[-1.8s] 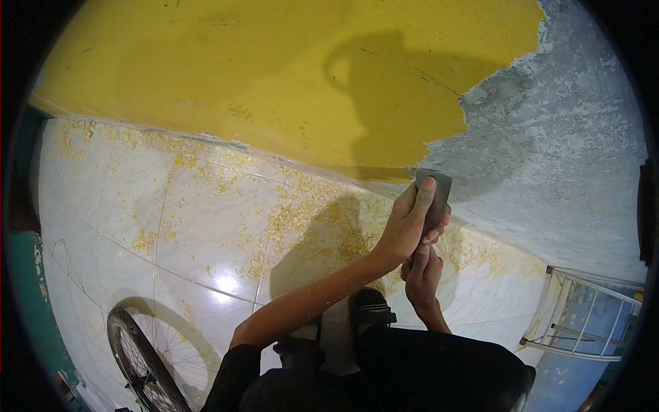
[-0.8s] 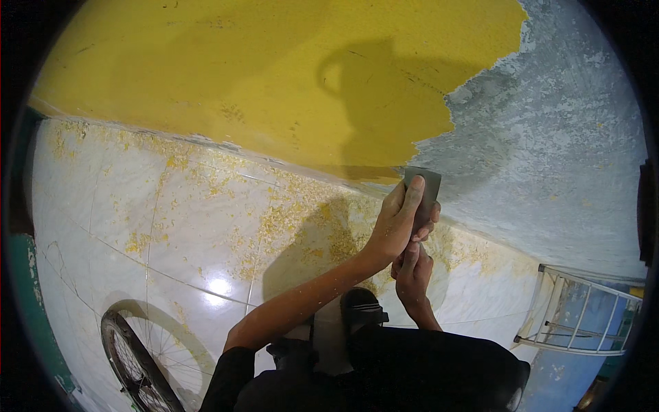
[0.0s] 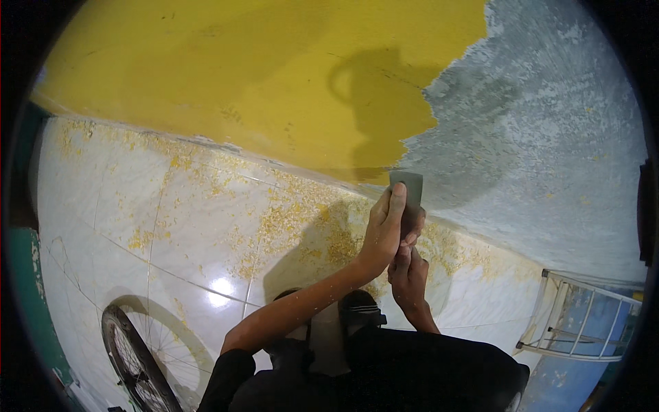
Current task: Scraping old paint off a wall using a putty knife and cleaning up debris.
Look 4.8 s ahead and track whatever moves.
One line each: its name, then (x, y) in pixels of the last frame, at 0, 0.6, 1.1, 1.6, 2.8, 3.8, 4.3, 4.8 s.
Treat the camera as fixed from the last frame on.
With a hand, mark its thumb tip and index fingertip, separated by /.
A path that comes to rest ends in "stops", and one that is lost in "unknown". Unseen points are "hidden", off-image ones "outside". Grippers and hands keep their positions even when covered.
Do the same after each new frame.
right hand: (402, 246)/(393, 258) (397, 245)/(395, 240) (403, 248)/(400, 240) (406, 245)/(402, 246) (388, 238)/(375, 249) (390, 237)/(375, 251) (392, 235)/(377, 255) (390, 241)/(375, 259)

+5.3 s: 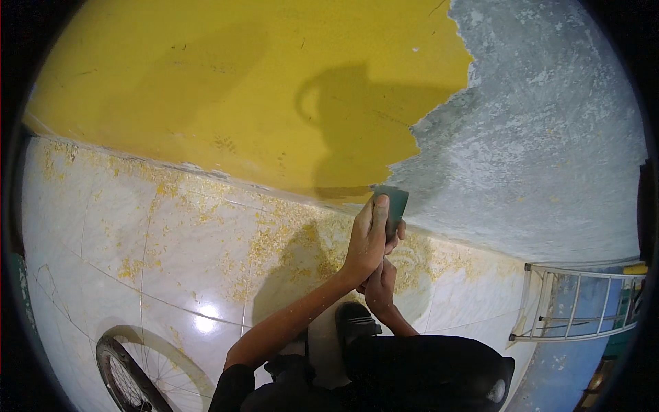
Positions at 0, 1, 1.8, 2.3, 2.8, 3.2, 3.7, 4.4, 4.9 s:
metal putty knife with black handle: (389, 227) (389, 229) (391, 226) (390, 225) (388, 227) (385, 226) (386, 228) (389, 228) (398, 214)
left hand: (383, 199)/(395, 214) (390, 202)/(398, 216) (384, 197)/(395, 218) (382, 196)/(395, 219) (389, 200)/(394, 222) (386, 191)/(392, 219) (388, 202)/(392, 225) (385, 198)/(392, 223) (390, 178)/(397, 209)

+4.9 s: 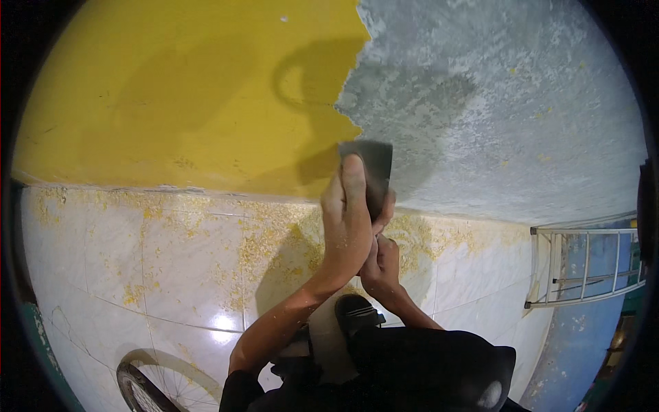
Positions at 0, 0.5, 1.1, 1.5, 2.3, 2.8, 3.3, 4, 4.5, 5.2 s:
metal putty knife with black handle: (374, 200) (374, 214) (372, 212) (373, 215) (375, 216) (376, 214) (384, 215) (377, 212) (375, 211) (368, 218)
left hand: (354, 164)/(369, 196) (357, 182)/(373, 207) (354, 177)/(374, 204) (355, 178)/(375, 204) (357, 176)/(375, 204) (360, 173)/(375, 205) (366, 171)/(388, 202) (354, 178)/(382, 204) (354, 173)/(375, 204) (350, 183)/(372, 203)
right hand: (364, 237)/(354, 251) (366, 245)/(355, 263) (364, 241)/(354, 256) (368, 239)/(359, 260) (368, 241)/(358, 263) (369, 240)/(358, 259) (376, 240)/(365, 259) (375, 238)/(366, 256) (372, 239)/(362, 260) (364, 243)/(360, 264)

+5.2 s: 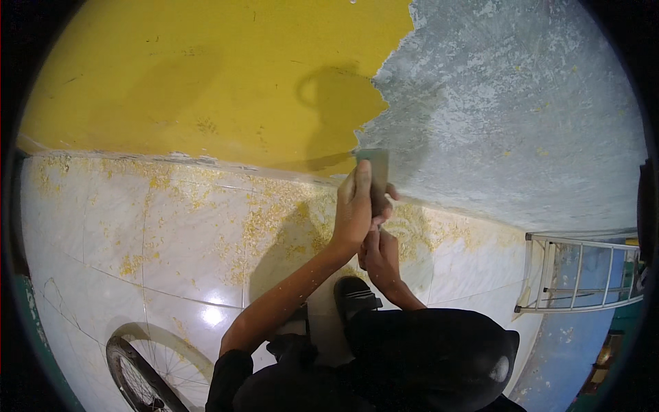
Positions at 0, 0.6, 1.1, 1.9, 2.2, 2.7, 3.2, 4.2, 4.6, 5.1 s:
metal putty knife with black handle: (376, 199) (379, 199) (382, 190) (386, 194) (384, 194) (379, 190) (386, 193) (376, 189) (380, 190) (361, 198)
left hand: (364, 162)/(382, 184) (369, 166)/(385, 186) (366, 155)/(386, 179) (373, 161)/(391, 187) (370, 161)/(386, 187) (367, 158)/(382, 183) (373, 163)/(387, 186) (360, 154)/(380, 183) (363, 156)/(383, 185) (344, 168)/(365, 193)
right hand: (370, 224)/(364, 245) (374, 232)/(362, 239) (377, 224)/(371, 228) (383, 226)/(374, 232) (378, 227)/(369, 232) (370, 227)/(356, 232) (378, 225)/(371, 230) (371, 222)/(365, 223) (372, 224)/(370, 222) (358, 232)/(355, 237)

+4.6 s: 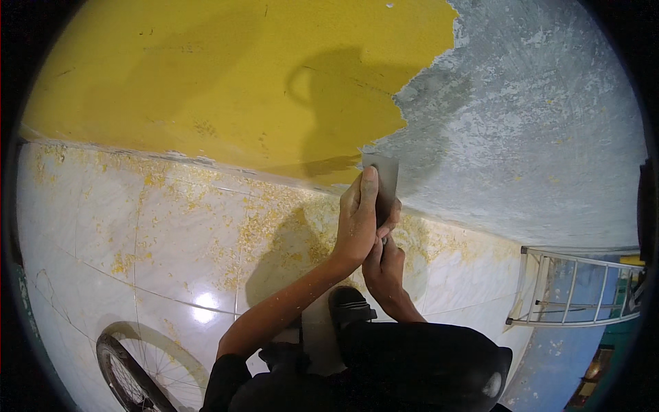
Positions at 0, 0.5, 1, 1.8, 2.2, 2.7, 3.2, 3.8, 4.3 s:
metal putty knife with black handle: (383, 204) (362, 211) (382, 206) (384, 208) (382, 213) (378, 206) stops
left hand: (368, 169)/(387, 200) (347, 180)/(367, 206) (372, 176)/(383, 206) (372, 178)/(388, 208) (370, 178)/(382, 204) (367, 176)/(382, 200) (370, 179)/(384, 203) (368, 181)/(386, 208) (370, 175)/(386, 201)
right hand: (371, 237)/(369, 234) (358, 244)/(353, 248) (370, 242)/(364, 245) (372, 244)/(365, 250) (365, 245)/(358, 252) (364, 234)/(360, 238) (363, 239)/(359, 243) (371, 242)/(368, 243) (368, 240)/(367, 240)

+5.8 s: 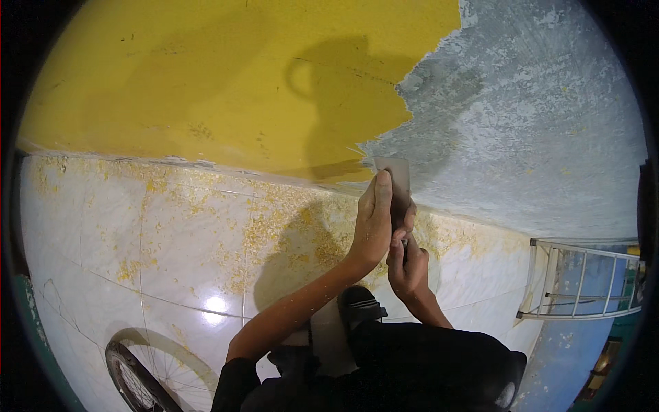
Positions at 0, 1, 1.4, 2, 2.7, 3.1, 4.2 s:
metal putty knife with black handle: (398, 208) (389, 197) (380, 210) (332, 233) (310, 247) (289, 249) (387, 186)
left hand: (379, 172)/(400, 197) (363, 157)/(390, 187) (395, 195)/(399, 202) (229, 304)/(235, 309) (246, 329)/(246, 321) (260, 251)/(242, 244) (360, 158)/(392, 174)
right hand: (392, 239)/(390, 231) (386, 231)/(386, 230) (365, 248)/(364, 266) (342, 266)/(351, 282) (325, 275)/(326, 277) (304, 279)/(307, 279) (400, 230)/(408, 226)

